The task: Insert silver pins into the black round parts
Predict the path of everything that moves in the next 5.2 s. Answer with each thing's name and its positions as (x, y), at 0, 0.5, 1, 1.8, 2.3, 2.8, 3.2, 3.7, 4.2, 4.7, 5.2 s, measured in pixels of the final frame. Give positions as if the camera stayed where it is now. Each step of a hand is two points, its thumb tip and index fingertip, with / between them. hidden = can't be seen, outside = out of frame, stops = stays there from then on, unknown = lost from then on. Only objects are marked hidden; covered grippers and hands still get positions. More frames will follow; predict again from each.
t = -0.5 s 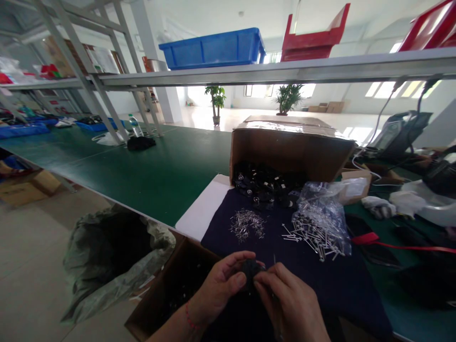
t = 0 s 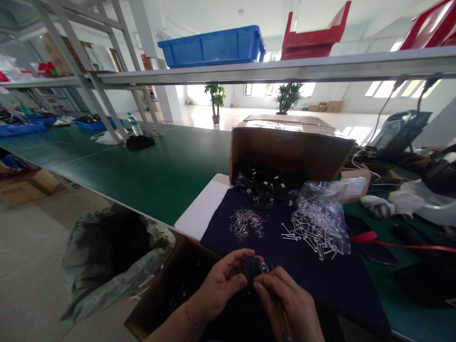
black round part with silver cap: (253, 269) (261, 274) (261, 265) (262, 246) (264, 251) (271, 244) (276, 245) (278, 248) (281, 248) (195, 288) hidden
thin metal rod tool: (273, 269) (288, 277) (291, 268) (287, 243) (287, 246) (288, 250) (288, 254) (287, 256) (290, 257) (288, 243) (290, 259)
left hand: (246, 279)/(252, 253) (258, 284)/(263, 253) (272, 282)/(268, 268) (271, 257)/(270, 245) (272, 262)/(274, 248) (275, 259)/(277, 253) (277, 261)/(279, 256) (276, 262)/(281, 259) (277, 266)/(278, 262) (207, 298)/(199, 294) (183, 254)/(180, 252)
right hand: (259, 282)/(254, 288) (271, 298)/(257, 291) (285, 293)/(269, 277) (291, 244)/(291, 247) (287, 259)/(285, 263) (279, 259)/(276, 267) (302, 223)/(306, 251) (296, 221)/(302, 250) (309, 233)/(310, 258) (314, 238)/(302, 236) (301, 236)/(299, 230)

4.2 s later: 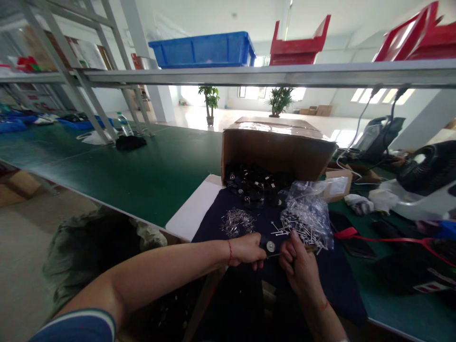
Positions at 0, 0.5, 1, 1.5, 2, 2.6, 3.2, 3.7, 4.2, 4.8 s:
black round part with silver cap: (269, 247) (186, 290) hidden hidden hidden hidden hidden hidden hidden hidden
black round part with silver cap: hidden hidden hidden hidden (231, 225) (221, 249) (209, 277) (209, 276) (213, 274) (216, 228)
thin metal rod tool: (276, 255) (275, 242) (277, 257) (279, 255) (262, 265) (239, 279) hidden hidden hidden hidden
left hand: (265, 264)/(266, 261) (198, 300)/(189, 296) (173, 257)/(171, 255) (250, 200)/(249, 194) (235, 226)/(237, 217) (221, 339)/(237, 315) (197, 282)/(215, 262) (199, 279)/(214, 261) (202, 277)/(218, 259) (209, 228)/(217, 220)
right hand: (294, 231)/(295, 256) (299, 236)/(288, 234) (287, 235)/(286, 229) (308, 234)/(292, 237) (263, 244)/(259, 238) (227, 325)/(232, 328) (234, 236)/(230, 240) (234, 237)/(232, 244) (243, 238)/(238, 241) (243, 237)/(238, 240)

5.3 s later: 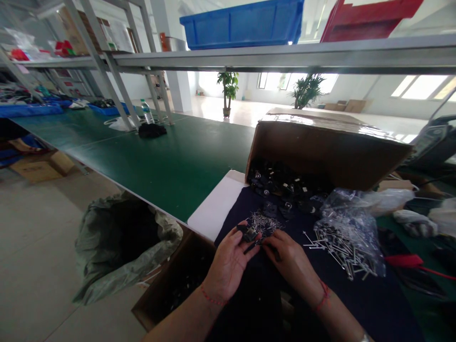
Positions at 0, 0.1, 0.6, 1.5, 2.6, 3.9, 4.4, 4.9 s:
black round part with silver cap: (246, 234) (245, 233) (275, 270) (287, 282) (286, 275) (296, 270) (289, 258) (298, 262)
thin metal rod tool: hidden hidden (312, 250) (312, 270) (313, 245) (345, 263) (313, 260) (319, 276)
left hand: (240, 231)/(245, 224) (239, 232)/(244, 224) (268, 277)/(274, 248) (285, 306)/(283, 260) (306, 302)/(291, 282) (308, 288)/(303, 274) (297, 280)/(296, 272) (298, 283)/(302, 277)
right hand: (267, 246)/(261, 248) (269, 245)/(264, 249) (290, 278)/(284, 284) (301, 303)/(293, 309) (324, 255)/(313, 252) (321, 284)/(314, 288) (301, 278)/(294, 282) (346, 241)/(341, 272)

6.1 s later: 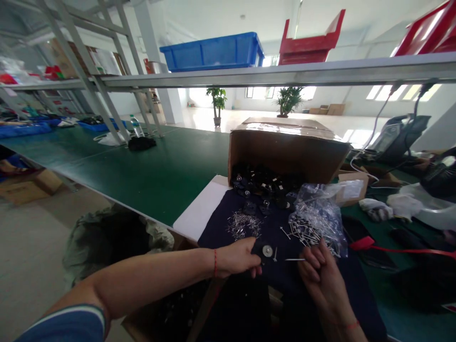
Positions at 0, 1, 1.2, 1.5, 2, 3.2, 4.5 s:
black round part with silver cap: hidden hidden hidden hidden (255, 246) (214, 255) (233, 262)
thin metal rod tool: (296, 259) (294, 260) (291, 258) (294, 263) hidden hidden (249, 238)
left hand: (260, 266)/(262, 259) (184, 260)/(184, 258) (205, 235)/(209, 231) (253, 213)/(255, 206) (252, 236)/(256, 248) (203, 251)/(217, 245) (225, 262)/(237, 256)
right hand: (317, 235)/(318, 260) (315, 237)/(318, 260) (316, 238)/(317, 261) (320, 241)/(318, 264) (269, 270)/(267, 254) (240, 242)/(240, 251) (241, 267)/(238, 280)

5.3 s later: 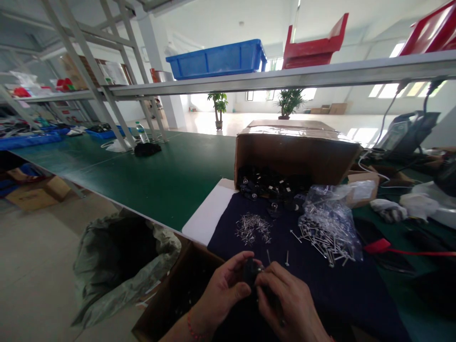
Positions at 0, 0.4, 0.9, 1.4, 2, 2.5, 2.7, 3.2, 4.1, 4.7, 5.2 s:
black round part with silver cap: (252, 272) (262, 276) (260, 268) (261, 259) (265, 259) (272, 249) (275, 249) (280, 252) (267, 265) hidden hidden
thin metal rod tool: (269, 257) (289, 272) (301, 249) hidden hidden (294, 248) (300, 258) (294, 260) (310, 266) (299, 261) (300, 264)
long silver pin: (287, 258) (287, 258) (287, 258) (283, 262) (278, 267) hidden hidden hidden hidden hidden hidden
left hand: (250, 289)/(253, 255) (257, 286)/(259, 259) (273, 283)/(269, 275) (273, 269)/(270, 263) (273, 268)/(271, 260) (280, 265)/(280, 259) (282, 266)/(282, 260) (283, 268)/(285, 262) (273, 279)/(270, 272) (202, 276)/(204, 281) (249, 227)/(255, 224)
right hand: (263, 286)/(256, 293) (277, 300)/(263, 294) (293, 275)/(281, 267) (295, 259)/(290, 262) (287, 265)/(282, 273) (285, 266)/(281, 274) (313, 242)/(312, 271) (305, 226)/(312, 259) (333, 242)/(336, 271) (321, 242)/(326, 267) (323, 242)/(326, 269)

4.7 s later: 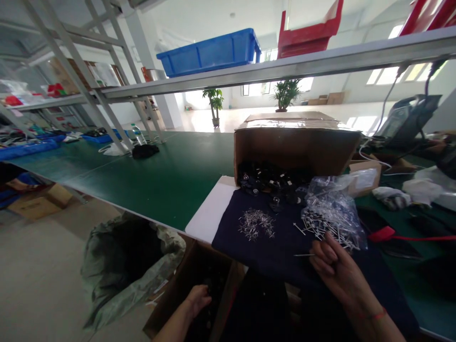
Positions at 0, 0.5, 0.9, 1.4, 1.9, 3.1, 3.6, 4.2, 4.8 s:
black round part with silver cap: hidden hidden hidden (263, 282) hidden (254, 275) (269, 281) (268, 282) (269, 284)
thin metal rod tool: (304, 255) (305, 258) (308, 257) (285, 257) (249, 278) hidden (284, 250) (287, 258) (289, 258)
left hand: (208, 274)/(210, 279) (253, 224)/(258, 220) (276, 204)/(283, 201) (267, 297)/(262, 280) outside/(257, 323) (243, 280)/(254, 263) (264, 287)/(273, 266) (271, 302)/(270, 265) (273, 311)/(270, 268)
right hand: (325, 234)/(332, 259) (328, 234)/(332, 261) (332, 237)/(333, 262) (275, 284)/(265, 281) (250, 336)/(249, 336) (263, 259)/(260, 264) (276, 282)/(273, 293) (282, 289)/(275, 296) (278, 291)/(277, 305)

